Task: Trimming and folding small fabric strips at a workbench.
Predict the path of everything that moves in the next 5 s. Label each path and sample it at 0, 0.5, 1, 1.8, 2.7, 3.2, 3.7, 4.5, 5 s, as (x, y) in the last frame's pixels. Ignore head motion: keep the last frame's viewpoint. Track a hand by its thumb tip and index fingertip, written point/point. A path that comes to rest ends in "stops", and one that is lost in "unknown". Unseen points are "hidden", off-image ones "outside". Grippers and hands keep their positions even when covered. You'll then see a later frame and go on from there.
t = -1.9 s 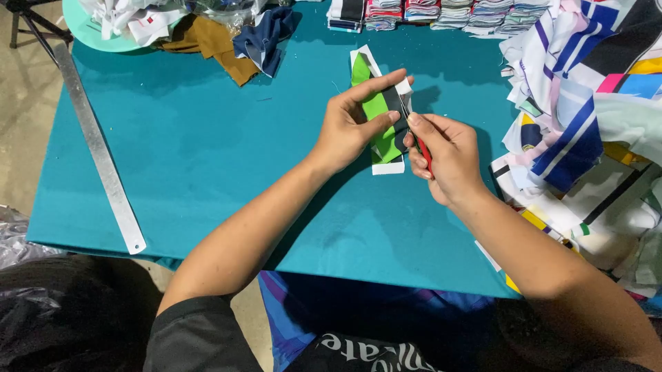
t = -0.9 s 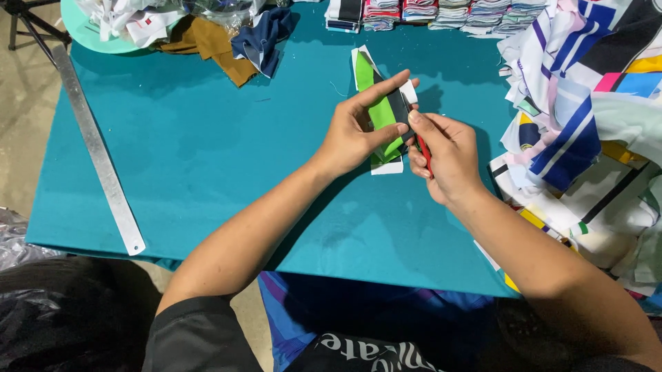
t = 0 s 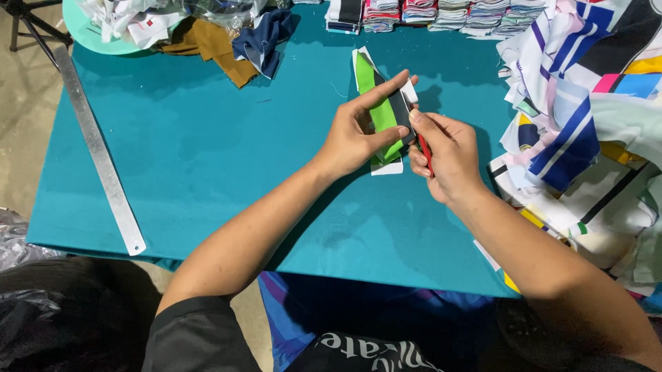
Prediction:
green, black and white fabric strip: (385, 114) (386, 115) (385, 115) (377, 112) (383, 125) (394, 106) (389, 111) (345, 112) (366, 116)
red-handled thread snips: (419, 136) (418, 135) (418, 135) (406, 124) (425, 111) (440, 103) (423, 108) hidden hidden
left hand: (411, 131)/(409, 69) (412, 136)/(411, 73) (412, 132)/(411, 74) (391, 104)/(401, 84) (367, 126)/(372, 126) (385, 136)/(389, 124) unknown
right hand: (412, 116)/(403, 124) (412, 115)/(404, 124) (412, 116)/(404, 124) (406, 122)/(396, 124) (425, 111)/(418, 103) (439, 99)/(427, 110) (415, 113)/(424, 111) (473, 92)/(491, 111) (464, 76)/(462, 79)

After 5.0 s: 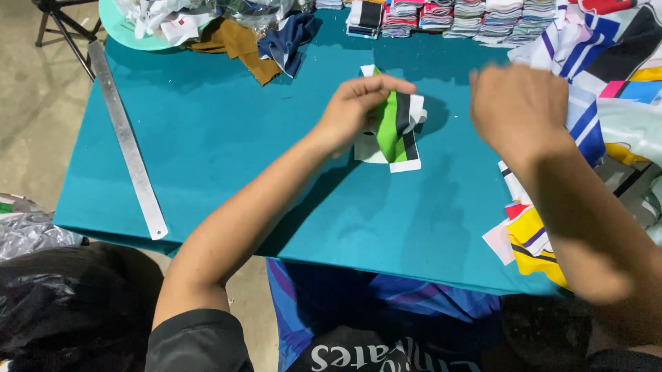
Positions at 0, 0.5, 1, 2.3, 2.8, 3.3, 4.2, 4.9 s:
red-handled thread snips: hidden (459, 116) (441, 131) (422, 151) (429, 140) (429, 141) stops
left hand: (386, 87)/(412, 89) (396, 81)/(418, 80) (391, 107)/(417, 105) (397, 110)/(419, 94) (411, 109)/(429, 96) (416, 112)/(432, 91) (426, 118)/(429, 81) (425, 124)/(427, 83)
right hand: (489, 85)/(486, 89) (463, 89)/(442, 100) (446, 109)/(421, 119) (423, 130)/(405, 136) (428, 123)/(412, 139) (431, 125)/(406, 137) (432, 117)/(423, 143) (431, 120)/(425, 150)

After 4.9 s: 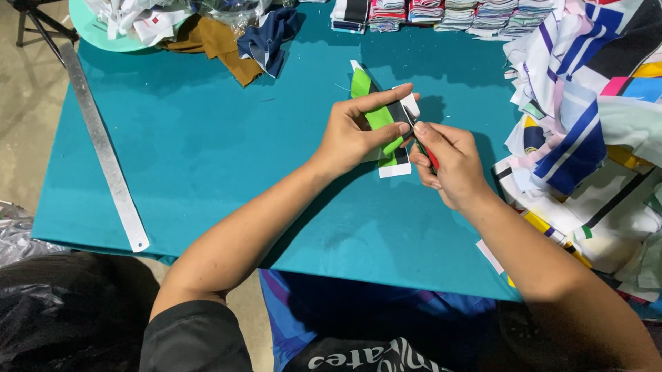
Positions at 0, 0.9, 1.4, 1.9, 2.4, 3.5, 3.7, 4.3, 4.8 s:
left hand: (411, 126)/(412, 82) (416, 134)/(416, 83) (419, 135)/(415, 80) (416, 132)/(412, 74) (416, 132)/(412, 73) (420, 137)/(416, 75) (419, 138)/(417, 76) (421, 144)/(420, 78) (423, 148)/(421, 78)
right hand: (419, 121)/(413, 153) (419, 119)/(421, 155) (421, 123)/(407, 139) (422, 121)/(415, 149) (422, 122)/(420, 151) (421, 122)/(421, 152) (421, 121)/(419, 151) stops

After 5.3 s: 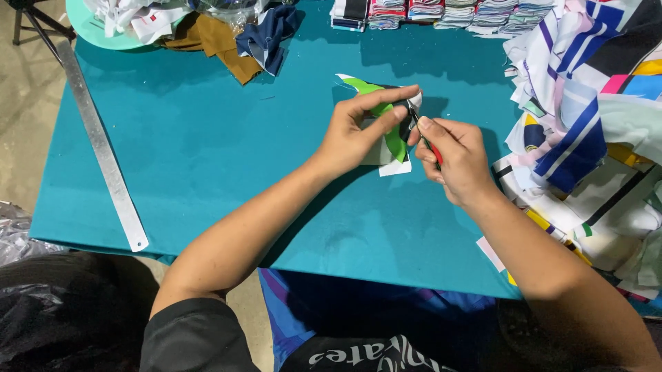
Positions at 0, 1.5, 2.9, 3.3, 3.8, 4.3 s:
left hand: (406, 110)/(415, 81) (412, 133)/(412, 79) (412, 117)/(419, 81) (404, 116)/(409, 82) (414, 126)/(410, 77) (408, 120)/(409, 77)
right hand: (424, 120)/(410, 141) (419, 118)/(426, 158) (421, 121)/(412, 146) (418, 122)/(406, 142) (418, 119)/(410, 146) (420, 118)/(405, 141)

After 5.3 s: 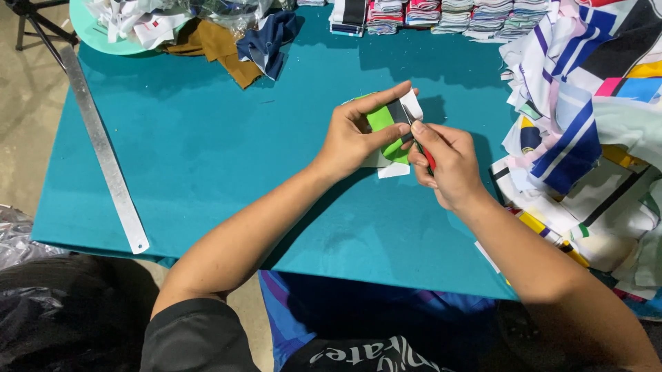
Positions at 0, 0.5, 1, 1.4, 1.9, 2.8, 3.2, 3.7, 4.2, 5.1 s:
left hand: (411, 127)/(408, 79) (414, 130)/(409, 78) (400, 112)/(405, 84) (400, 122)/(403, 86) (408, 125)/(411, 80) (412, 130)/(413, 78) (413, 130)/(413, 77) (415, 134)/(416, 81) (416, 141)/(418, 85) (408, 130)/(408, 85)
right hand: (416, 122)/(405, 146) (416, 122)/(408, 147) (420, 123)/(407, 143) (417, 124)/(404, 145) (413, 127)/(401, 148) (413, 123)/(408, 155) (414, 123)/(410, 154) (414, 121)/(417, 156) (414, 123)/(416, 155) (416, 123)/(408, 151)

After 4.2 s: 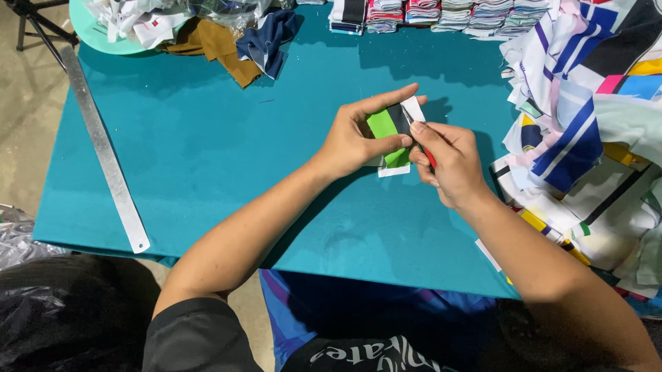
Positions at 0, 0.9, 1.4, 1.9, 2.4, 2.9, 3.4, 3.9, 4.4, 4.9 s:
left hand: (416, 140)/(417, 83) (407, 128)/(408, 83) (412, 130)/(412, 80) (401, 113)/(405, 86) (410, 129)/(413, 79) (414, 135)/(417, 80) (415, 142)/(419, 81) (415, 138)/(419, 80) (402, 120)/(404, 85) (403, 125)/(404, 83)
right hand: (413, 121)/(416, 154) (415, 121)/(408, 149) (416, 120)/(412, 152) (416, 123)/(403, 144) (415, 123)/(404, 148) (414, 121)/(416, 157) (415, 123)/(418, 156) (417, 123)/(415, 153) (417, 123)/(404, 142) (415, 124)/(402, 144)

